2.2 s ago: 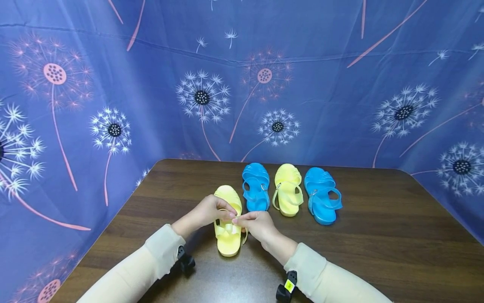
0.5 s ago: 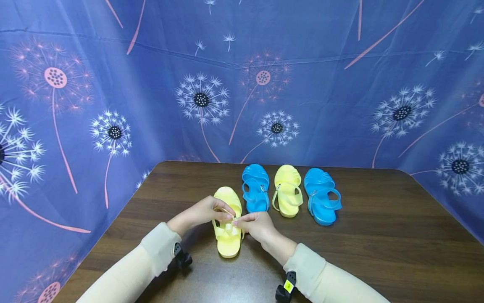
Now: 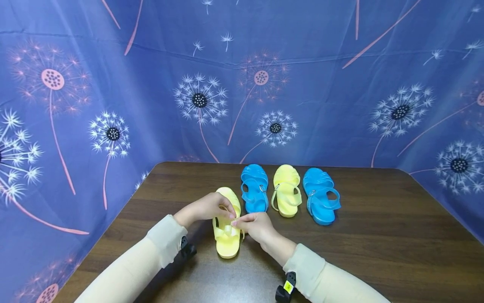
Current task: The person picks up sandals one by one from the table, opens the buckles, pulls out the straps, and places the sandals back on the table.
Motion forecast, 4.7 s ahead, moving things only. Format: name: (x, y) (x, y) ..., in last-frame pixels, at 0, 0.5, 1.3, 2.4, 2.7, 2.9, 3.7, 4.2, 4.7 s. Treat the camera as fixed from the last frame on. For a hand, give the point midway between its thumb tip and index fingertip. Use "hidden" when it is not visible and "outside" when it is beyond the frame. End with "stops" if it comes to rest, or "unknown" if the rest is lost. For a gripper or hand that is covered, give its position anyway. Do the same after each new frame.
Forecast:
left hand: (239, 219) (236, 217) (229, 217) (237, 221) (236, 221) (236, 221) (230, 222) stops

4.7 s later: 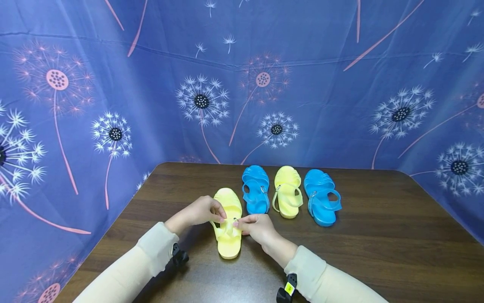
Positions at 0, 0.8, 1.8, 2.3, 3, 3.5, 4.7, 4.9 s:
left hand: (228, 223) (237, 223) (231, 223) (230, 215) (226, 196) (224, 192) (214, 203) (213, 206)

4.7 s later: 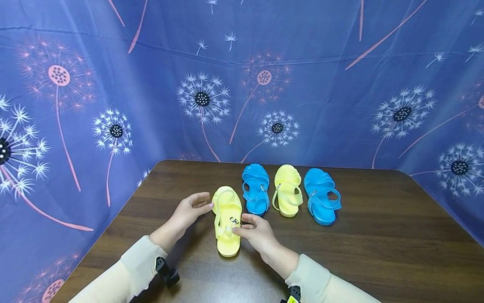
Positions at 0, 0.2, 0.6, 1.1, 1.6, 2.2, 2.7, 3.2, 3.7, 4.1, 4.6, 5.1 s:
left hand: (214, 200) (213, 204) (216, 214) (222, 222) (225, 228) (225, 235) (226, 234) stops
right hand: (241, 225) (242, 224) (239, 230) (239, 230) (239, 229) (238, 235) (237, 233) stops

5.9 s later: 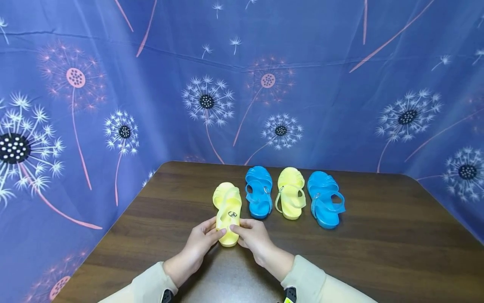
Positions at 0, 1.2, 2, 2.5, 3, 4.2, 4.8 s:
yellow sandal: (228, 214) (227, 208) (227, 205) (226, 203) (226, 200) (227, 193) (227, 192)
left hand: (226, 226) (225, 219) (225, 215) (225, 212) (225, 209) (226, 201) (225, 199)
right hand: (237, 226) (235, 219) (235, 214) (235, 212) (236, 209) (238, 200) (237, 199)

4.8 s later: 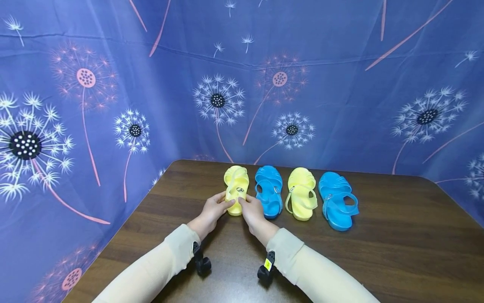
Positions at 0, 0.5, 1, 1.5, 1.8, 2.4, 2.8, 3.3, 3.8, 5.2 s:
left hand: (234, 197) (234, 197) (233, 195) (234, 186) (238, 182) (248, 177) (258, 181) (265, 187) (265, 190) (267, 196)
right hand: (246, 197) (246, 197) (249, 193) (247, 182) (251, 177) (260, 174) (270, 174) (278, 177) (284, 186) (281, 197)

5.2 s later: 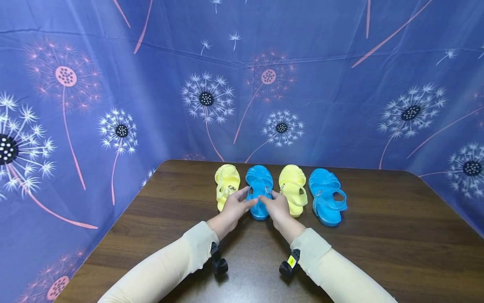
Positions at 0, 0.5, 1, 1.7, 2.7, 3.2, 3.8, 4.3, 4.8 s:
blue sandal: (259, 193) (259, 195) (259, 196) hidden (259, 204) (259, 208) (259, 211) (260, 214) (260, 217)

